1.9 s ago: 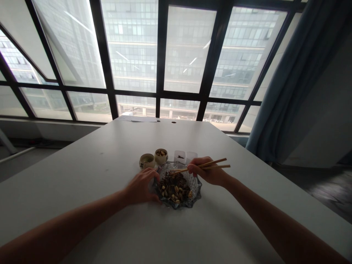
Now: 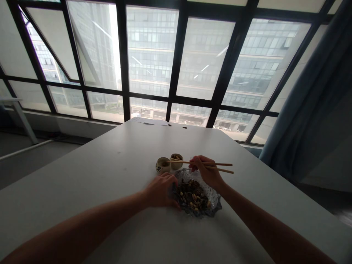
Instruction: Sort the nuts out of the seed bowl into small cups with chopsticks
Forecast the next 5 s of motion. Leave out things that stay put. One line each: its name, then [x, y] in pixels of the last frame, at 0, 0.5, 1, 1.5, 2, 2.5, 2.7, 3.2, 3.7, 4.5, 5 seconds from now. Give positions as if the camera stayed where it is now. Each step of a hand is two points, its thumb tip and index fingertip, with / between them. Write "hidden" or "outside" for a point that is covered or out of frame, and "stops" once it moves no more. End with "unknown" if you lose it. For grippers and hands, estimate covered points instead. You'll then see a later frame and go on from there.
pair of wooden chopsticks: [200, 164] [231, 190] [238, 193] [250, 190] [238, 195] [232, 194] [231, 198] [226, 200] [226, 199] [230, 184] [235, 192]
right hand: [194, 157]/[191, 165] [221, 181]/[218, 189] [227, 181]/[222, 196] [239, 172]/[237, 193] [229, 176]/[224, 194] [219, 184]/[217, 197] [219, 187]/[220, 204] [213, 190]/[212, 201] [213, 190]/[215, 201] [231, 171]/[224, 181] [227, 180]/[222, 191]

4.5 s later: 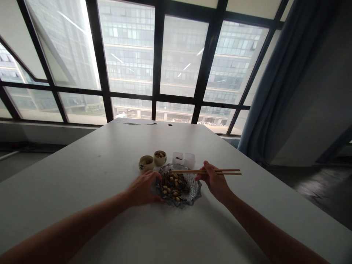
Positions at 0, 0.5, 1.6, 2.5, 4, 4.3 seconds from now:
pair of wooden chopsticks: [206, 172] [209, 178] [196, 178] [204, 181] [212, 176] [202, 183]
right hand: [205, 161]/[201, 170] [201, 169]/[199, 179] [187, 172]/[188, 179] [194, 173]/[194, 186] [203, 165]/[200, 174] [190, 175]/[193, 187]

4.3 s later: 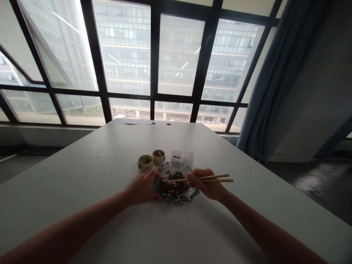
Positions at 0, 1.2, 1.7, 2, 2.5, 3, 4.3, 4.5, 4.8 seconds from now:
pair of wooden chopsticks: [199, 180] [204, 176] [207, 169] [205, 169] [214, 168] [213, 166] [210, 169] [210, 173] [210, 174]
left hand: [162, 201]/[159, 178] [161, 201]/[159, 178] [161, 200]/[159, 178] [162, 201]/[159, 178] [161, 200]/[159, 178] [162, 200]/[159, 178] [161, 186]/[159, 177] [155, 175]/[153, 169] [150, 169]/[141, 154]
right hand: [187, 173]/[191, 184] [195, 167]/[196, 180] [204, 157]/[200, 170] [203, 156]/[200, 168] [211, 155]/[204, 166] [211, 155]/[205, 164] [201, 161]/[199, 172] [199, 166]/[201, 177] [198, 168]/[200, 179]

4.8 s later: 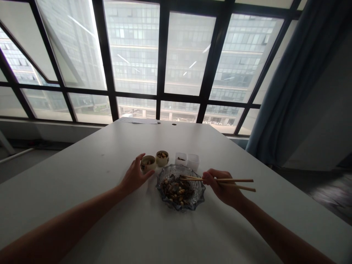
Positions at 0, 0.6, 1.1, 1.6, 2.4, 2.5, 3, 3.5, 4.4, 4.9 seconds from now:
pair of wooden chopsticks: [217, 181] [217, 179] [214, 182] [214, 182] [212, 187] [212, 187] [209, 200] [209, 170] [211, 180] [208, 183]
right hand: [204, 174]/[206, 185] [207, 169]/[203, 180] [202, 173]/[201, 184] [202, 174]/[201, 185] [199, 179]/[202, 191] [199, 182]/[201, 190] [197, 196]/[193, 194] [201, 164]/[199, 166] [200, 171]/[200, 183] [197, 175]/[200, 188]

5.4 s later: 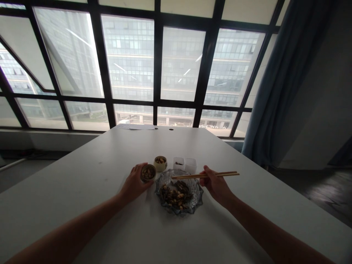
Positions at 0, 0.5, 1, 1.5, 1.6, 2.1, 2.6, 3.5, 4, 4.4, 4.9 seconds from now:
pair of wooden chopsticks: [205, 175] [212, 182] [212, 173] [216, 185] [211, 183] [210, 187] [219, 189] [211, 188] [216, 186] [213, 184] [216, 180]
small dark seed: hidden [175, 173] [178, 163] hidden hidden hidden hidden hidden hidden hidden hidden
right hand: [204, 165]/[201, 175] [205, 174]/[201, 182] [207, 165]/[202, 172] [201, 177]/[205, 191] [197, 177]/[201, 188] [196, 179]/[201, 191] [203, 182]/[210, 196] [202, 176]/[201, 191] [205, 174]/[203, 188] [201, 175]/[202, 188] [207, 168]/[204, 181]

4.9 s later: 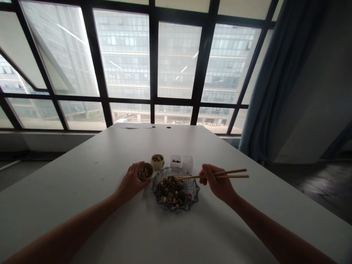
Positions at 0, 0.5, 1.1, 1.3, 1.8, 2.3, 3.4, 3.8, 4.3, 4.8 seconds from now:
pair of wooden chopsticks: [212, 176] [208, 172] [210, 193] [213, 184] [180, 154] [198, 180] [210, 175] [208, 180] stops
small pale nut: hidden hidden [175, 171] [174, 170] [154, 156] hidden hidden hidden hidden hidden
right hand: [202, 165]/[200, 178] [206, 159]/[203, 171] [200, 186]/[198, 193] [205, 173]/[201, 184] [175, 146]/[175, 155] [186, 173]/[189, 181] [202, 165]/[200, 177] [195, 171]/[197, 183] stops

